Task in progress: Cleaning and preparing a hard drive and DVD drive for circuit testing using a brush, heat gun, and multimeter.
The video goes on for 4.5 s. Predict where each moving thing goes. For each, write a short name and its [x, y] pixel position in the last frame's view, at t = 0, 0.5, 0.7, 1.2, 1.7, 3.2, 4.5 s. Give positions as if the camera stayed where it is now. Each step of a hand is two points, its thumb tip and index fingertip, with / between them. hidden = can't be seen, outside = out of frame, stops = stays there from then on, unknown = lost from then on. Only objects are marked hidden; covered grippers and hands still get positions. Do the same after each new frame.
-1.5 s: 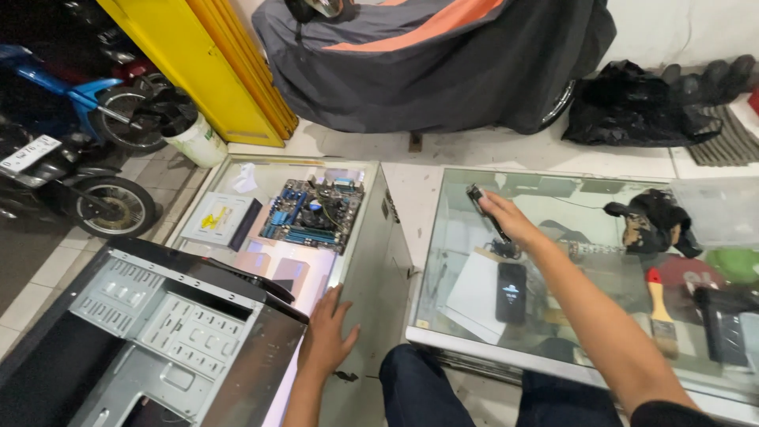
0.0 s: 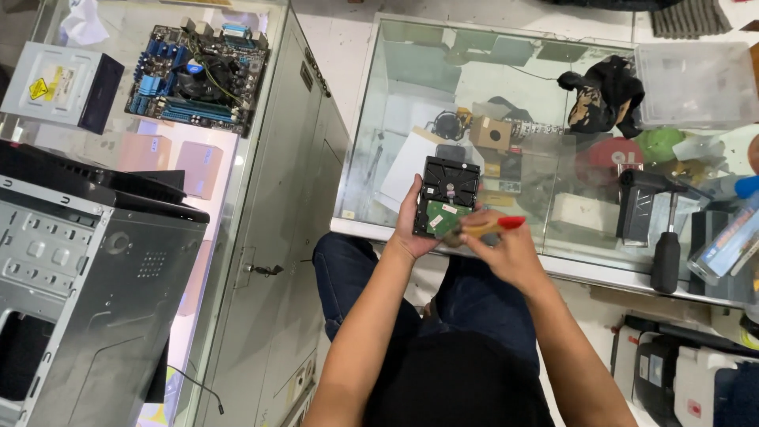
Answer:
3.5-inch hard drive: [447, 199] [447, 206] [454, 206] [445, 206] [447, 209] [451, 206] [450, 222]
wooden paintbrush with red-tipped handle: [484, 228] [505, 193] [463, 215] [470, 214] [497, 213] [447, 221] [495, 187]
left hand: [420, 172]/[461, 176] [427, 176]/[462, 187] [431, 182]/[463, 191] [425, 180]/[460, 192] [426, 181]/[462, 192] [428, 187]/[457, 203] [435, 190]/[471, 201]
right hand: [464, 235]/[467, 225] [473, 201]/[480, 191] [440, 227]/[442, 214] [451, 217]/[451, 205] [473, 212]/[480, 201] [424, 221]/[424, 214] [478, 189]/[480, 178]

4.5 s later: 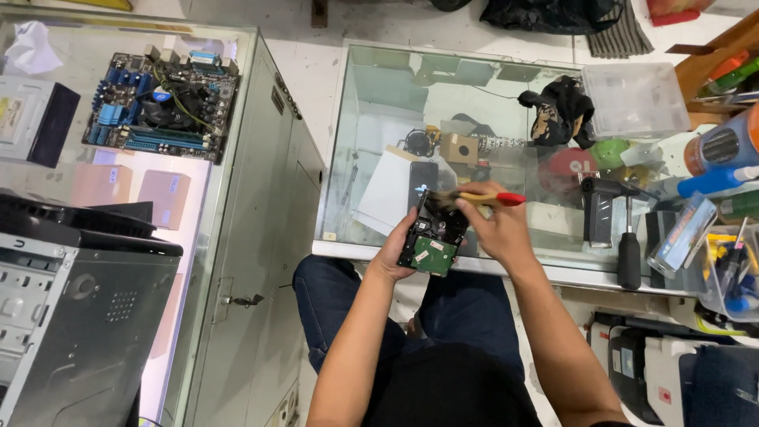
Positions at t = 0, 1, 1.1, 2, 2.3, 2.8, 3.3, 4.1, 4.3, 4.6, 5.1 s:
3.5-inch hard drive: [434, 235] [436, 233] [435, 226] [445, 210] [444, 226] [432, 227] [420, 222] [407, 215] stops
wooden paintbrush with red-tipped handle: [477, 198] [474, 220] [446, 261] [515, 227] [498, 256] [506, 227] [439, 290] [483, 212] [438, 259] [429, 269] [467, 199]
left hand: [417, 205]/[452, 213] [426, 208]/[450, 208] [428, 208]/[450, 209] [425, 198]/[432, 184] [438, 203]/[441, 201] [433, 203]/[444, 209] [423, 195]/[450, 219] [413, 200]/[440, 229] stops
right hand: [460, 201]/[461, 191] [447, 227]/[448, 219] [428, 258]/[429, 248] [499, 229]/[505, 219] [474, 252]/[476, 240] [473, 231]/[476, 226] [420, 260]/[420, 253] [453, 221]/[456, 220] [427, 256]/[424, 247] [419, 258]/[416, 253] [438, 206]/[439, 201]

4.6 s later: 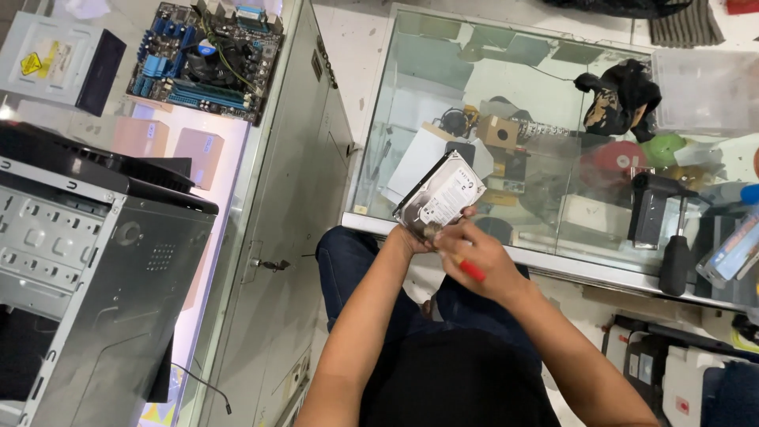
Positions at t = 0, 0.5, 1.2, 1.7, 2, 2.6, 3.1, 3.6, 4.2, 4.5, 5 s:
3.5-inch hard drive: [440, 198] [440, 196] [434, 198] [432, 199] [438, 200] [435, 199] [436, 195] [439, 211] [442, 215] [446, 207] [456, 212]
wooden paintbrush with red-tipped handle: [454, 254] [504, 187] [530, 197] [530, 207] [517, 191] [497, 183] [460, 246] [535, 160] [533, 178] [468, 242] [496, 209]
left hand: [440, 177]/[466, 209] [438, 181]/[466, 212] [434, 184]/[465, 211] [432, 184]/[463, 212] [436, 184]/[470, 213] [439, 187]/[465, 209] [441, 184]/[471, 213] [447, 189]/[470, 224] [456, 200]/[470, 230] [458, 197]/[474, 225] [465, 197]/[462, 231]
right hand: [445, 241]/[443, 236] [472, 190]/[473, 185] [511, 194]/[514, 187] [505, 203]/[511, 194] [488, 192]/[491, 183] [465, 190]/[466, 185] [448, 232]/[450, 228] [514, 163]/[515, 154] [514, 179]/[515, 169] [450, 230]/[453, 218] [471, 215]/[473, 214]

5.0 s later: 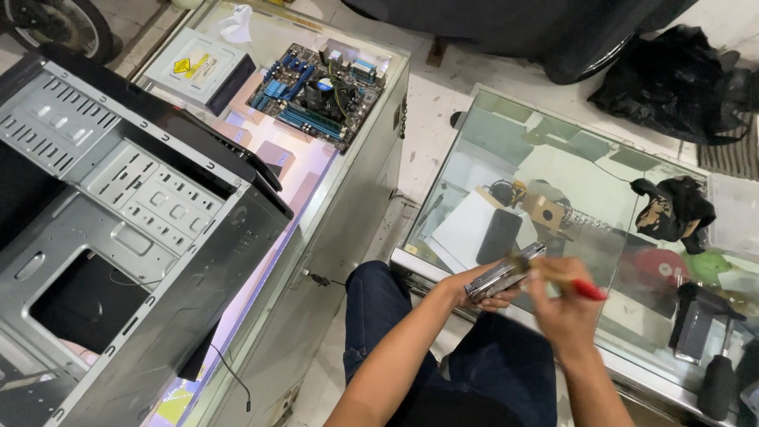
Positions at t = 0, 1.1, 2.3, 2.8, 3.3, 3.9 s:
3.5-inch hard drive: [504, 273] [503, 278] hidden [523, 279] stops
wooden paintbrush with red-tipped handle: [555, 276] [577, 280] hidden [586, 287] [556, 299] [534, 297]
right hand: [529, 276]/[532, 275] [548, 270]/[554, 266] [558, 246]/[557, 241] [570, 280]/[572, 279] [526, 293]/[528, 289] [503, 298]/[507, 288]

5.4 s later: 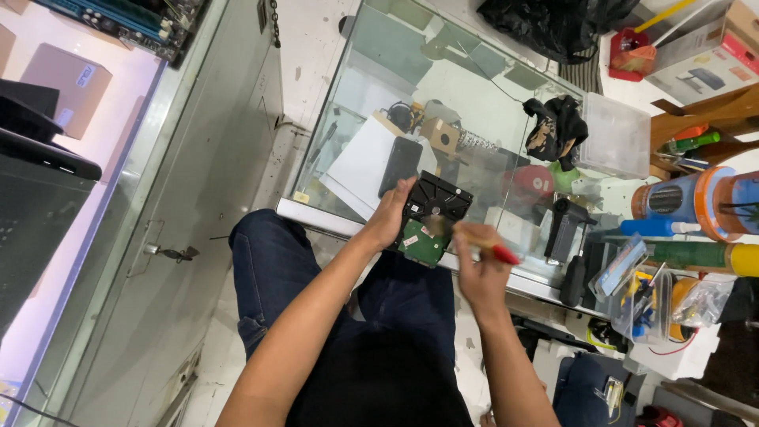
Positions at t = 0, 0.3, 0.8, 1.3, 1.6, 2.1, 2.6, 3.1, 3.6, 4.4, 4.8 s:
wooden paintbrush with red-tipped handle: [474, 240] [457, 255] [463, 249] [488, 238] [493, 226] [451, 239] [490, 214] [484, 217] [469, 232] [464, 220] [485, 218]
left hand: [396, 179]/[419, 183] [393, 181]/[422, 184] [393, 181]/[422, 182] [414, 186]/[420, 184] [418, 190]/[407, 174] [413, 187]/[416, 186] [428, 189]/[432, 191] [420, 185]/[421, 185] [426, 194]/[434, 206] [409, 180]/[420, 177] [408, 181]/[414, 182]
right hand: [454, 232]/[456, 227] [431, 249]/[432, 247] [440, 243]/[440, 242] [475, 229]/[477, 225] [478, 219]/[483, 213] [425, 237]/[429, 229] [478, 204]/[479, 203] [466, 206]/[472, 204] [444, 218]/[453, 216] [445, 210]/[449, 206] [471, 208]/[472, 204]

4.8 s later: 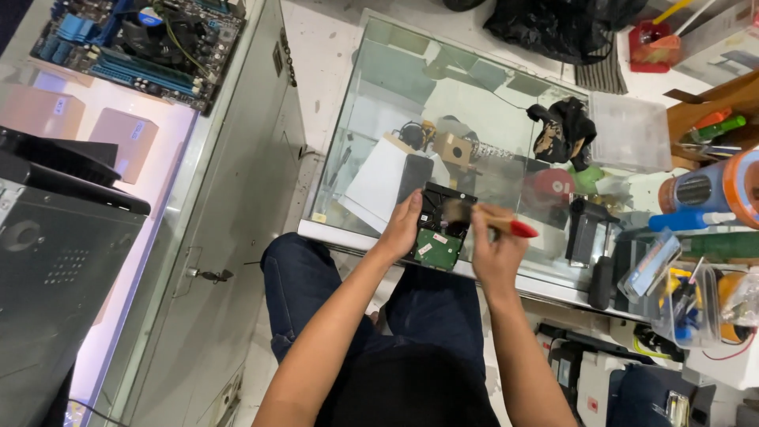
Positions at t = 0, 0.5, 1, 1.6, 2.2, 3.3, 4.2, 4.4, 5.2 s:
3.5-inch hard drive: [439, 228] [440, 229] [441, 228] [437, 219] [440, 224] [414, 214] [416, 224] [412, 219] [428, 217]
wooden paintbrush with red-tipped handle: [490, 219] [492, 235] [497, 235] [504, 198] [504, 195] [482, 260] [463, 231] [437, 266] [524, 212]
left hand: [414, 193]/[423, 193] [408, 196]/[426, 197] [447, 218]/[440, 199] [445, 211]/[437, 193] [448, 217]/[443, 199] [415, 186]/[419, 164] [423, 197]/[437, 177] [413, 195]/[431, 176] [418, 192]/[416, 181]
right hand: [475, 212]/[476, 208] [472, 233]/[476, 231] [480, 233]/[482, 227] [489, 186]/[491, 182] [488, 188]/[487, 188] [460, 255]/[461, 245] [441, 230]/[442, 216] [408, 265]/[407, 249] [577, 227]/[602, 226]

